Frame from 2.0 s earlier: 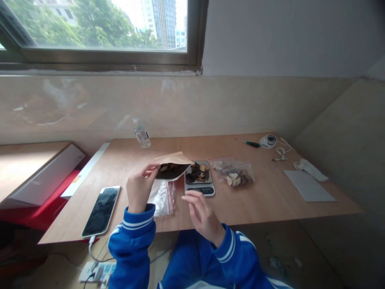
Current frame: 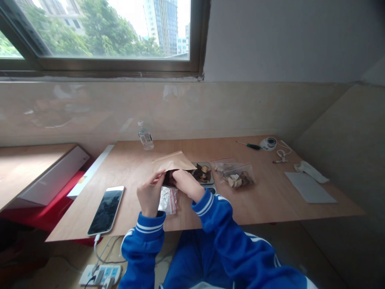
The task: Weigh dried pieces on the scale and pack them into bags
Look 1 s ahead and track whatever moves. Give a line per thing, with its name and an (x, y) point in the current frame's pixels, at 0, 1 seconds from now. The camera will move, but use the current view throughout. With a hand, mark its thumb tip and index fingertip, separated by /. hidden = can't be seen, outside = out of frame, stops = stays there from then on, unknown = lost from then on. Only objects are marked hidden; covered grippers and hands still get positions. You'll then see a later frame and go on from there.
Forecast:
brown paper pouch: (173, 165) (167, 152)
left hand: (164, 174)/(164, 170) (191, 184)/(189, 177)
right hand: (171, 179)/(167, 177) (216, 174)/(215, 173)

